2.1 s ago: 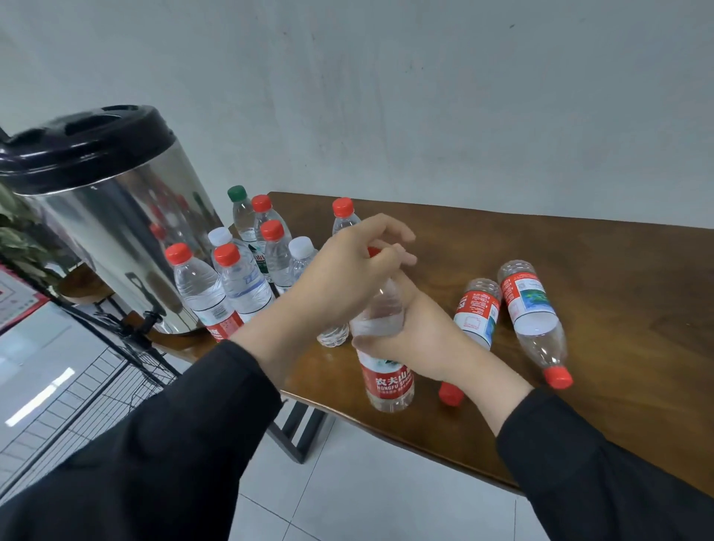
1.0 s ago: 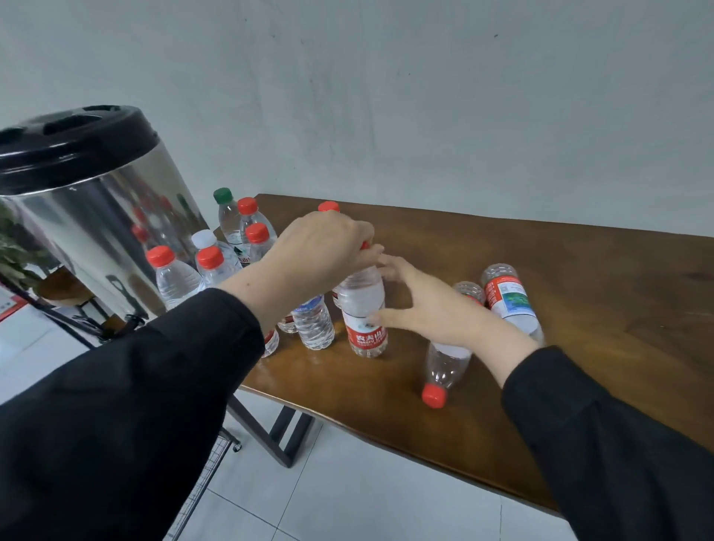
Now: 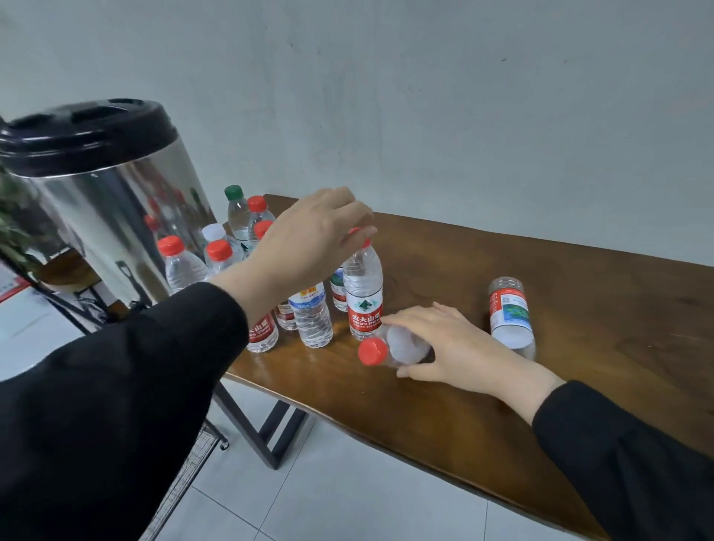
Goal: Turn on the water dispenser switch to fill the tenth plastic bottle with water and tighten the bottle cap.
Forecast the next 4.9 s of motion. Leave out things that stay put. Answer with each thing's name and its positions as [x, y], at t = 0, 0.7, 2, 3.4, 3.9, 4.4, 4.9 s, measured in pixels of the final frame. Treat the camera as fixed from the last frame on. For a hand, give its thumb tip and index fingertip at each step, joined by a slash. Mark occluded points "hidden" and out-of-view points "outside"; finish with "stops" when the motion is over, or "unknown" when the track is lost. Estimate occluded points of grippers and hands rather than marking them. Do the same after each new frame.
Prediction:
clear water bottle with red label: [409, 344] [40, 425] [59, 373] [65, 363] [70, 363] [76, 357] [88, 354]
red bottle cap: [373, 351] [18, 375] outside [27, 320] [19, 349] hidden hidden
black dispenser tap lever: [130, 310] [130, 310] [128, 307] [107, 319] [89, 332] [91, 332] [96, 333]
left hand: [370, 225]/[362, 217] [96, 372]/[114, 354] [58, 314]/[78, 328] [93, 308]/[97, 328] [62, 320]/[76, 346] [78, 323]/[65, 346] [86, 324]/[86, 342]
right hand: [395, 371]/[380, 319] [108, 444]/[133, 372] [111, 384]/[144, 350] [112, 376]/[146, 344] [112, 378]/[153, 345] [112, 377]/[151, 339] [110, 377]/[146, 342]

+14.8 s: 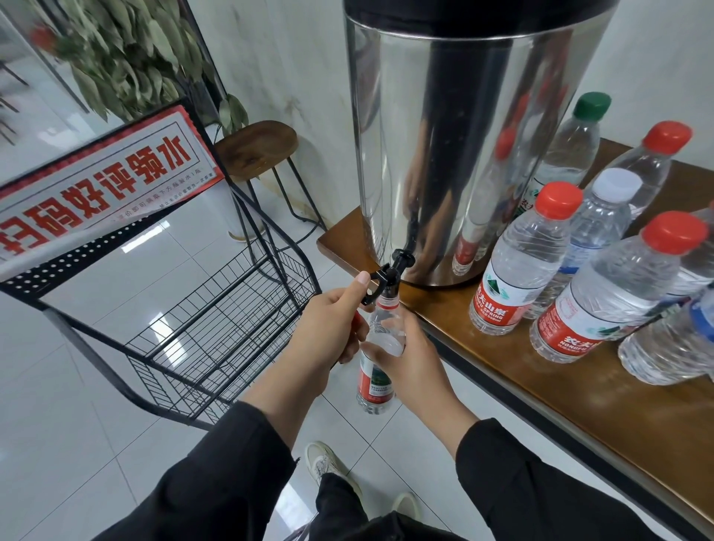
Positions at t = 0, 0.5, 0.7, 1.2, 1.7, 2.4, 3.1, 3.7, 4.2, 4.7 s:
left hand: [367, 270]/[375, 311] [366, 270]/[374, 312] [366, 270]/[374, 312] [364, 271]/[374, 311] [365, 269]/[371, 311] [367, 274]/[341, 314] stops

